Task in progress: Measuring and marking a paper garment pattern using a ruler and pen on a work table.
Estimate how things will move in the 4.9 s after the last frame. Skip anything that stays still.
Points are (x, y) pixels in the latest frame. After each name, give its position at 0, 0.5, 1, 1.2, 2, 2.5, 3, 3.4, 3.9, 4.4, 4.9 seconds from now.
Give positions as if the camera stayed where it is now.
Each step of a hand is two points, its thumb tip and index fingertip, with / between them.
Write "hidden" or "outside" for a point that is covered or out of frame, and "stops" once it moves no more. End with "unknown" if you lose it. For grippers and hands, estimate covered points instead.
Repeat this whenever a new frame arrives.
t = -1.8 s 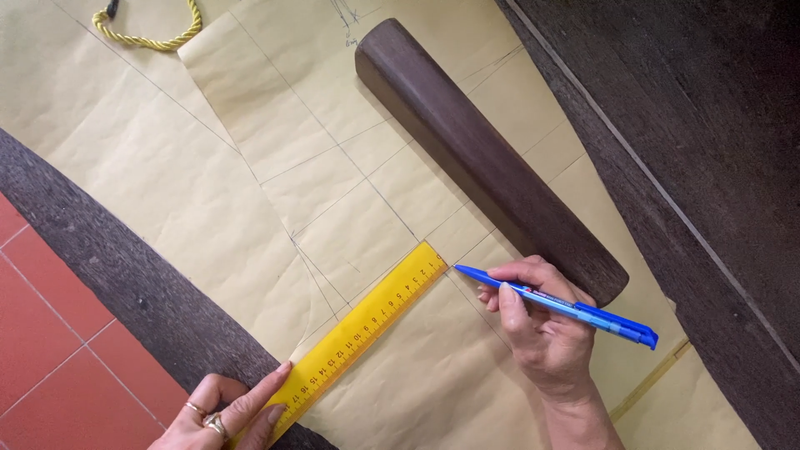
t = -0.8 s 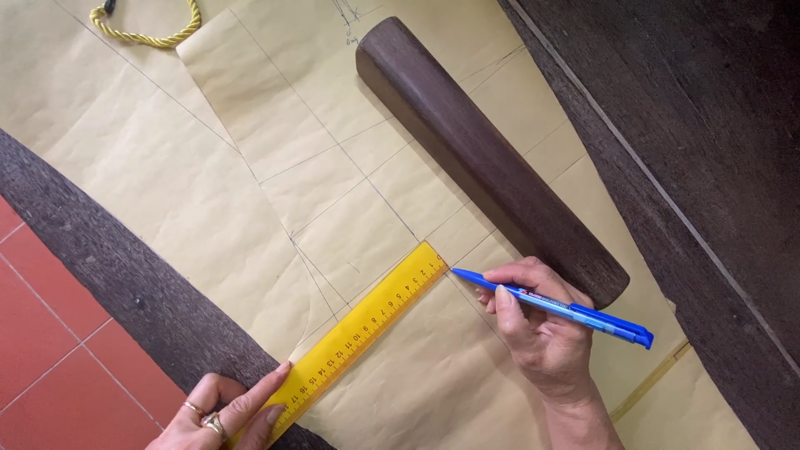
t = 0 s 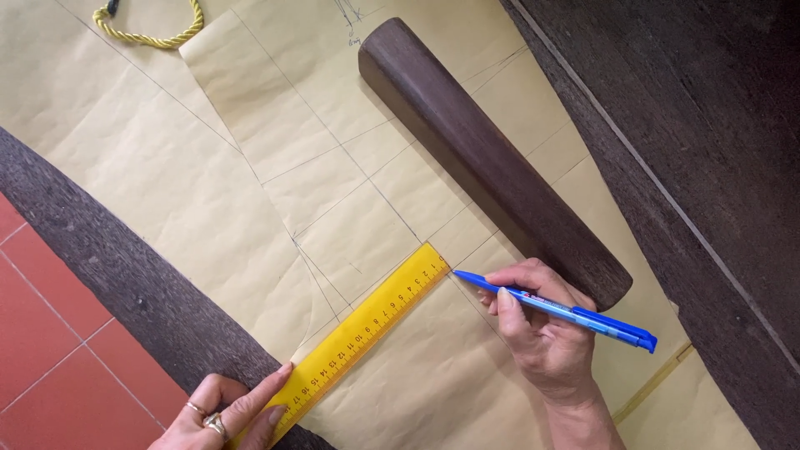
long yellow ruler: (342, 351) (341, 351) (244, 265) (249, 266) (253, 259) (254, 259) (254, 261) (254, 259) (257, 262) (258, 261) (329, 315)
left hand: (273, 405)/(283, 363) (272, 403)/(281, 363) (173, 320)/(182, 279) (183, 315)/(196, 275) (188, 307)/(204, 266) (190, 306)/(206, 268) (191, 306)/(204, 267) (190, 306)/(205, 265) (191, 308)/(204, 265) (190, 309)/(206, 266) (239, 374)/(252, 331)
right hand: (501, 289)/(488, 283) (507, 290)/(494, 286) (515, 292)/(501, 281) stops

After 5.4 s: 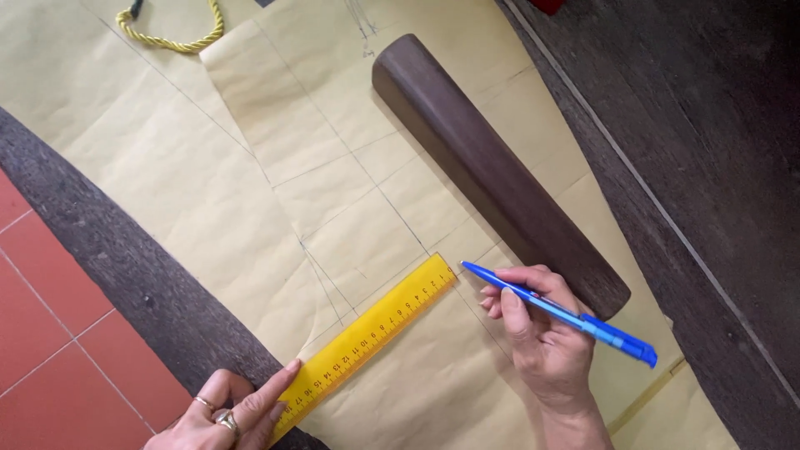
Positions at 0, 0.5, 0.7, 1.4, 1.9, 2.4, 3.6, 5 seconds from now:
long yellow ruler: (352, 347) (355, 348) (356, 348) (356, 347) (355, 347) (357, 347) (234, 263) (265, 270)
blue ballpoint pen: (560, 311) (568, 303) (566, 301) (561, 297) (560, 298) (562, 301) (475, 198) (474, 182)
left hand: (262, 400)/(288, 357) (266, 402)/(287, 361) (265, 400)/(287, 362) (268, 399)/(289, 360) (269, 397)/(287, 361) (269, 397)/(291, 360) (175, 296)/(194, 257) (194, 314)/(219, 270)
right hand: (505, 292)/(496, 276) (509, 291)/(499, 281) (509, 291)/(497, 281) (504, 292)/(492, 281) (504, 292)/(492, 281) (505, 293)/(494, 281) (416, 186)/(413, 174) (424, 175)/(416, 173)

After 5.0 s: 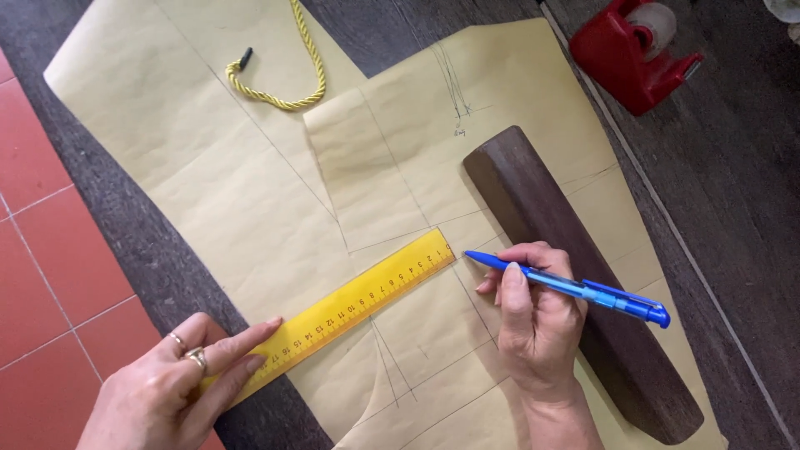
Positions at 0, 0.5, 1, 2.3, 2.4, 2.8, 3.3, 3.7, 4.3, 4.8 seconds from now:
long yellow ruler: (319, 325) (318, 324) (319, 323) (320, 323) (321, 324) (321, 291) (245, 277) (275, 260) (297, 328) (303, 331)
blue ballpoint pen: (568, 285) (569, 280) (568, 280) (565, 281) (566, 281) (585, 296) (566, 298) (556, 294) stops
left hand: (245, 365)/(275, 321) (240, 365)/(274, 322) (242, 363)/(274, 321) (244, 363)/(277, 323) (245, 364)/(276, 323) (258, 329)/(277, 288) (298, 329)/(303, 327) (255, 316)/(243, 280) (219, 391)/(228, 327) (213, 390)/(234, 334)
right hand: (513, 268)/(501, 260) (514, 265)/(501, 261) (515, 265)/(499, 262) (509, 267)/(496, 265) (509, 267)/(496, 265) (523, 273)/(516, 261) (533, 258)/(517, 236) (525, 262)/(509, 241) stops

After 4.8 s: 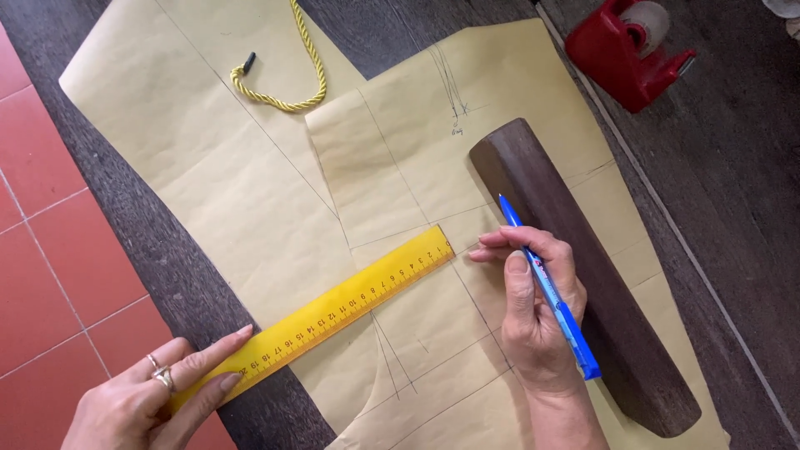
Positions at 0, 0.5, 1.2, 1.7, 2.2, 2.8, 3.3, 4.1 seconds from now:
long yellow ruler: (306, 326) (302, 327) (287, 331) (283, 334) (60, 200) (221, 236) (312, 135) (231, 179)
blue ballpoint pen: (548, 288) (548, 289) (550, 290) (548, 290) (543, 307) (526, 318) (413, 123) (383, 128)
left hand: (220, 382)/(240, 328) (221, 378)/(241, 325) (222, 369)/(244, 315) (221, 372)/(243, 319) outside (138, 316)/(144, 282) (343, 157)/(321, 146) (153, 232)/(159, 177)
right hand: (518, 255)/(502, 238) (517, 256)/(504, 236) (516, 257)/(508, 236) (515, 257)/(507, 235) (515, 276)/(501, 258) (500, 288)/(488, 270) (381, 106)/(371, 88) (343, 134)/(348, 91)

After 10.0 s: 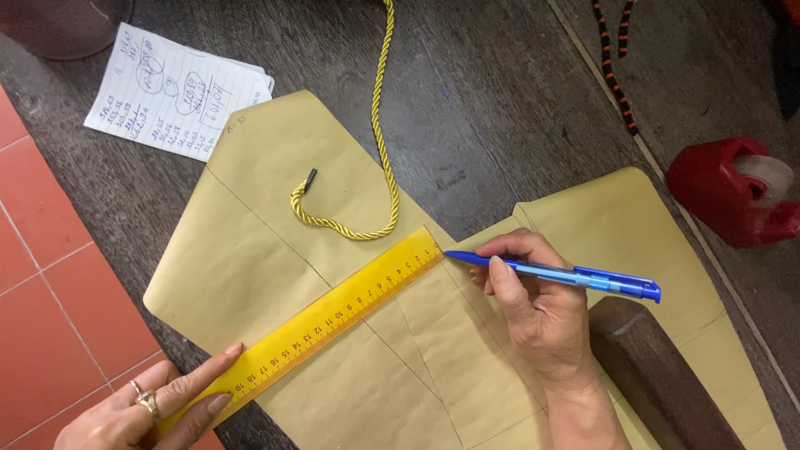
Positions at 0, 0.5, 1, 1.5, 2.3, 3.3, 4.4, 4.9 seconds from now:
long yellow ruler: (302, 333) (303, 333) (302, 333) (303, 334) (303, 333) (299, 335) (107, 336) (536, 399)
blue ballpoint pen: (554, 274) (557, 274) (558, 274) (557, 275) (556, 274) (551, 277) outside outside
left hand: (205, 398)/(223, 339) (205, 398)/(224, 337) (205, 396)/(223, 341) (202, 400)/(220, 338) (198, 401)/(220, 338) (199, 416)/(220, 344) (262, 445)/(200, 407) (475, 370)/(457, 310)
right hand: (494, 260)/(482, 257) (496, 261)/(484, 258) (499, 260)/(486, 257) (497, 261)/(485, 257) (497, 260)/(485, 256) (490, 262)/(478, 260) outside outside

